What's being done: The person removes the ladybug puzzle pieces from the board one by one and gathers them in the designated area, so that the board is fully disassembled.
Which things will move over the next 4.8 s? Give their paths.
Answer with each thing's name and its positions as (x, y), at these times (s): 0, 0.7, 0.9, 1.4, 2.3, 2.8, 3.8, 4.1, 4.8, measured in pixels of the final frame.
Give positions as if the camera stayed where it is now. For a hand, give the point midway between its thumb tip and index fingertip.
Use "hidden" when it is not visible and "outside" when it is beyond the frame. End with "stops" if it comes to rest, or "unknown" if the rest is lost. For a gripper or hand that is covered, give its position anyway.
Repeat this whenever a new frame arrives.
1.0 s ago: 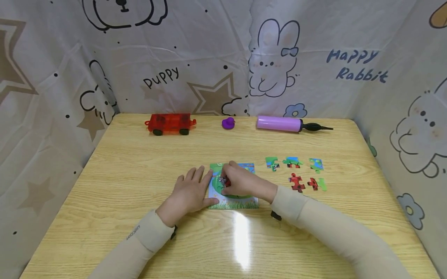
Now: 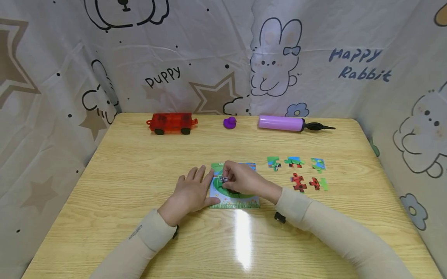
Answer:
green puzzle piece with ladybug head: (221, 181) (224, 181) (226, 180) (267, 177) (274, 183) (276, 182) stops
left hand: (216, 184) (217, 184) (217, 184) (217, 184) (217, 184) (225, 191) (234, 216) stops
right hand: (224, 182) (225, 178) (229, 176) (268, 175) (276, 183) (264, 182) (246, 194) stops

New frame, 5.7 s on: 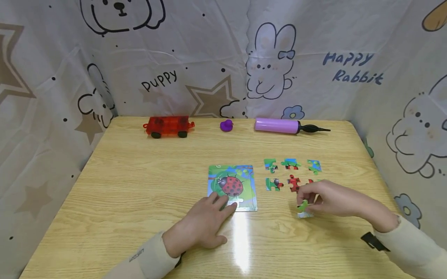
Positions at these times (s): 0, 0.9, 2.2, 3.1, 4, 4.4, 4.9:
light green and white corner puzzle piece: (304, 209) (323, 213) stops
left hand: (232, 219) (232, 219) (232, 221) (230, 224) (221, 218) (218, 214) (218, 214)
right hand: (299, 206) (316, 209) (277, 196) (234, 198) stops

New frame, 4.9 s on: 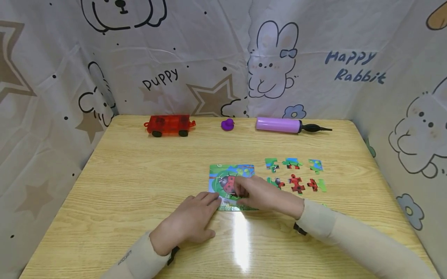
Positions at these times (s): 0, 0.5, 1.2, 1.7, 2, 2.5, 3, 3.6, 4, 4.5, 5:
green and white puzzle piece with ladybug legs: (236, 198) (258, 193) (293, 210) stops
right hand: (237, 198) (260, 192) (291, 206) (289, 205) (290, 205) (289, 206) (280, 205) (243, 200) (228, 196) (216, 197) (216, 198)

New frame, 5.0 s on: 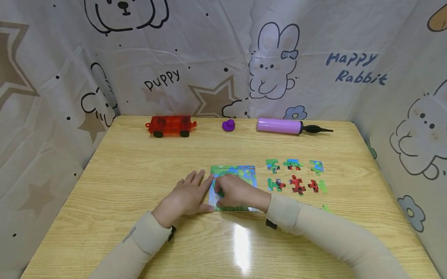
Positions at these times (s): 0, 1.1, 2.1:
corner puzzle piece with dark green leaf: (219, 198) (219, 195) (272, 201)
right hand: (217, 198) (221, 195) (270, 201)

